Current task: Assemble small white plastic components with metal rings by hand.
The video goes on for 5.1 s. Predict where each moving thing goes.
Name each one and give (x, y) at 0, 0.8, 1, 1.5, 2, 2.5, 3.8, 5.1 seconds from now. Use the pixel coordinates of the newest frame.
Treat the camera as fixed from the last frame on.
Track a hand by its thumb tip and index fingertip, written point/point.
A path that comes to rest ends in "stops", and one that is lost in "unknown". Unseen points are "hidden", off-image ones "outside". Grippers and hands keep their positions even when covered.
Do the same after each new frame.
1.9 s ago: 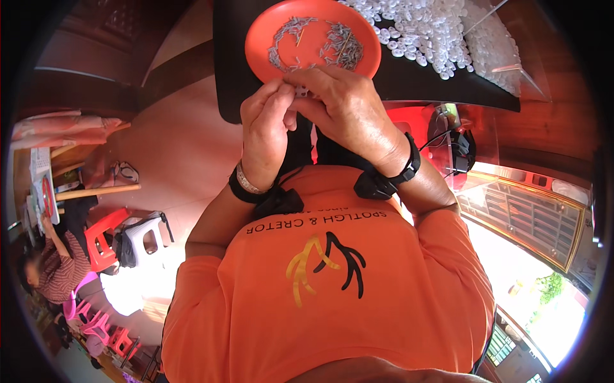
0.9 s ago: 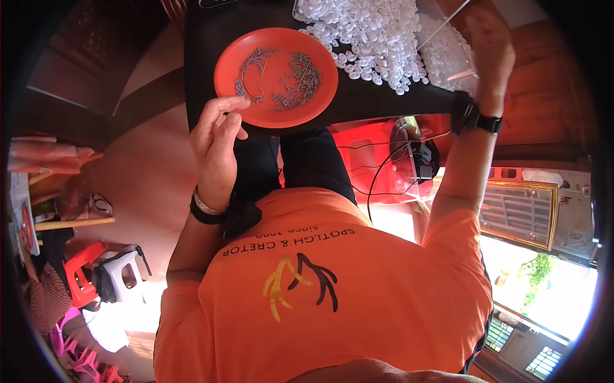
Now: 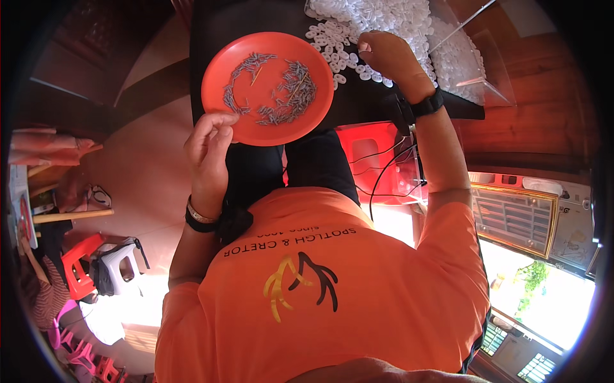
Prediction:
white plastic cord lock insert: hidden (287, 85) (261, 109) (243, 102) (255, 112) (271, 133) (249, 136) (250, 130)
left hand: (225, 125)/(232, 120) (255, 118)/(265, 111) (257, 107)/(271, 109) (231, 105)/(246, 111) (248, 116)/(254, 127) (272, 141)/(268, 142) (246, 135)/(254, 141) (247, 130)/(253, 143)
right hand: (364, 48)/(364, 44) (302, 90)/(290, 72) (274, 114)/(252, 98) (280, 93)/(271, 86) (265, 123)/(269, 109) (285, 136)/(283, 126) (286, 70)/(280, 65) (295, 80)/(292, 80)

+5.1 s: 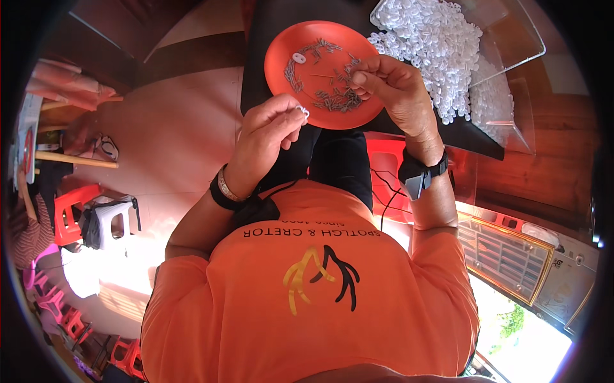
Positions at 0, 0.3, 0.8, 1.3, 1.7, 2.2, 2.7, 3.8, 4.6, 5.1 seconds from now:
white plastic cord lock insert: (303, 112) (313, 102) (318, 108) (317, 109) (313, 109) (304, 107) (317, 97) (307, 95) stops
small metal spring: hidden (333, 88) (324, 103) (321, 103) (315, 104) (309, 101) (322, 92) (312, 91) stops
left hand: (301, 110)/(302, 125) (312, 101)/(309, 118) (319, 109)/(312, 124) (317, 109)/(311, 124) (316, 109)/(305, 129) (304, 106)/(303, 123) (316, 97)/(312, 111) (307, 96)/(306, 108) stops
right hand: (356, 78)/(352, 77) (342, 82)/(337, 87) (330, 97)/(328, 101) (328, 98)/(329, 104) (321, 103)/(324, 106) (361, 83)/(357, 81) (364, 47)/(365, 44) (380, 30)/(377, 23) (407, 66)/(407, 61) (412, 65)/(410, 60)

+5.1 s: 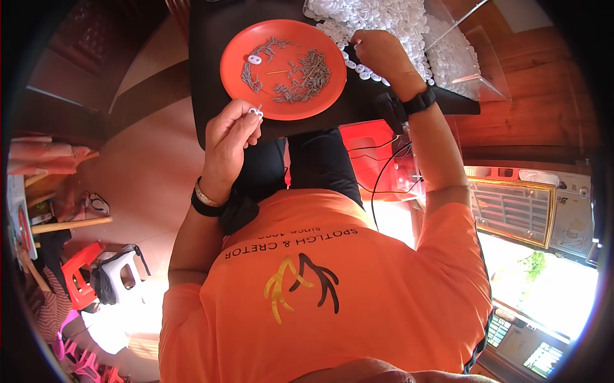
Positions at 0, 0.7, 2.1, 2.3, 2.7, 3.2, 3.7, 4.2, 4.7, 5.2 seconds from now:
white plastic cord lock insert: (256, 113) (252, 100) (271, 111) (271, 111) (275, 110) (281, 124) (278, 126) (280, 127) hidden hidden
small metal spring: (260, 107) (255, 93) (275, 106) hidden hidden hidden hidden hidden hidden hidden
white oval two-hole plastic shell: (358, 42) (266, 103) (282, 96) (277, 105) (280, 102) (283, 116) (281, 120) (282, 126) hidden hidden
left hand: (254, 111)/(258, 124) (245, 102)/(259, 110) (269, 114)/(267, 127) (269, 113)/(270, 126) (269, 108)/(276, 121) (274, 111)/(284, 115) (266, 116)/(276, 125) (265, 118)/(270, 137) (251, 117)/(263, 131) (257, 118)/(269, 120)
right hand: (360, 46)/(357, 42) (281, 105)/(269, 96) (293, 98)/(285, 87) (288, 105)/(280, 95) (283, 117)/(280, 97) (270, 139)/(275, 105) (272, 140)/(276, 112) (271, 138)/(274, 118) (470, 25)/(483, 14) (375, 43)/(376, 41)

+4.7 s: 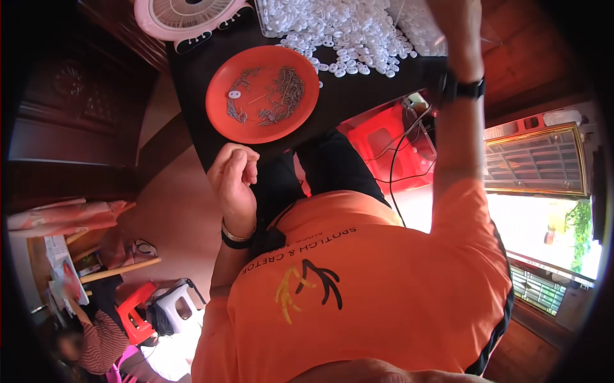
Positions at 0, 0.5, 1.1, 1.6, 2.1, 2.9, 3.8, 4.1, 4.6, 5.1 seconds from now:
white plastic cord lock insert: hidden hidden hidden (255, 153) (245, 162) (249, 158) (244, 155) (247, 155) (253, 156) (255, 156)
small metal spring: hidden hidden hidden hidden hidden hidden (254, 122) (247, 145) (253, 150) (256, 151)
left hand: (238, 150)/(254, 157) (245, 149)/(258, 146) (226, 161)/(239, 158) (261, 156)/(251, 167) (244, 164)/(249, 171) (248, 159)/(254, 166) (243, 153)/(251, 164) (244, 157)/(250, 166) (250, 157)/(252, 170) (254, 157)/(251, 176)
right hand: outside (338, 37)/(339, 34) (328, 38)/(330, 36) (257, 152)/(254, 148) (246, 133)/(241, 128) (266, 85)/(262, 82) (262, 117)/(253, 117) (251, 137)/(249, 143) (256, 146)/(259, 151) (259, 147)/(266, 146)

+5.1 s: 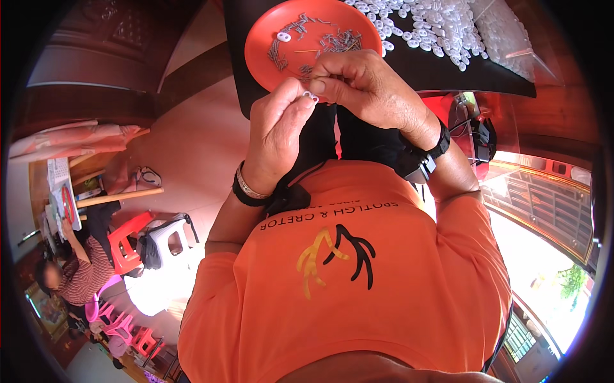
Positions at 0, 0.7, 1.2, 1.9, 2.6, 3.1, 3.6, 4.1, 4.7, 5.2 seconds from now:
white oval two-hole plastic shell: (284, 36) (284, 36) (284, 36) (295, 53) (309, 75) (303, 69) (303, 62) (302, 66) (302, 72) (299, 76)
white plastic cord lock insert: (311, 97) (298, 94) (290, 94) (287, 92) (301, 86) (306, 88) (301, 82) stops
small metal spring: (312, 91) (301, 88) (293, 87) (288, 84) (302, 80) (306, 80) (303, 74) (300, 78) (299, 81) hidden
left hand: (310, 97)/(299, 117) (295, 93)/(297, 107) (286, 93)/(290, 106) (281, 92)/(287, 105) (290, 84)/(304, 95) (298, 88)/(312, 94) (297, 81)/(299, 96) (291, 86)/(295, 98) (291, 89)/(296, 101) (294, 85)/(298, 97)
right hand: (318, 87)/(325, 90) (335, 59)/(334, 55) (306, 26)/(307, 17) (304, 40)/(296, 30) (321, 73)/(307, 65) (318, 74)/(308, 64) (319, 58)/(301, 51) (315, 68)/(298, 58) (311, 73)/(300, 66) (308, 90)/(295, 72)

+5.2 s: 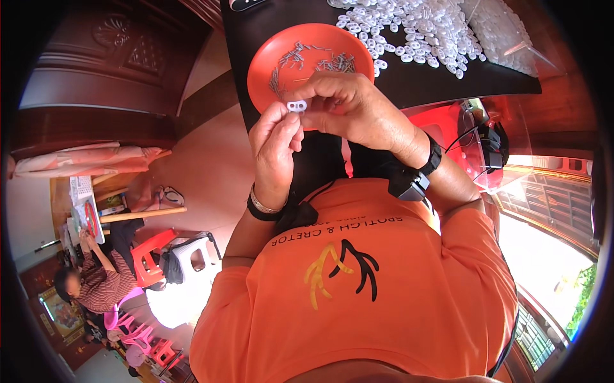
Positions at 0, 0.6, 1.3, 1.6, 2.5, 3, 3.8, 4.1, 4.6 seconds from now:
left hand: (292, 114)/(297, 125) (283, 107)/(299, 104) (282, 111)/(294, 125) (281, 114)/(297, 128) (274, 123)/(289, 131) (284, 119)/(297, 125) (294, 118)/(302, 126) (300, 122)/(305, 128) (296, 118)/(306, 133)
right hand: (305, 118)/(291, 102) (301, 127)/(296, 99) (300, 133)/(299, 117) (319, 120)/(321, 111) (423, 33)/(425, 34) (386, 29)/(383, 29) (325, 118)/(321, 114) (315, 120)/(315, 115) (317, 125)/(318, 116)

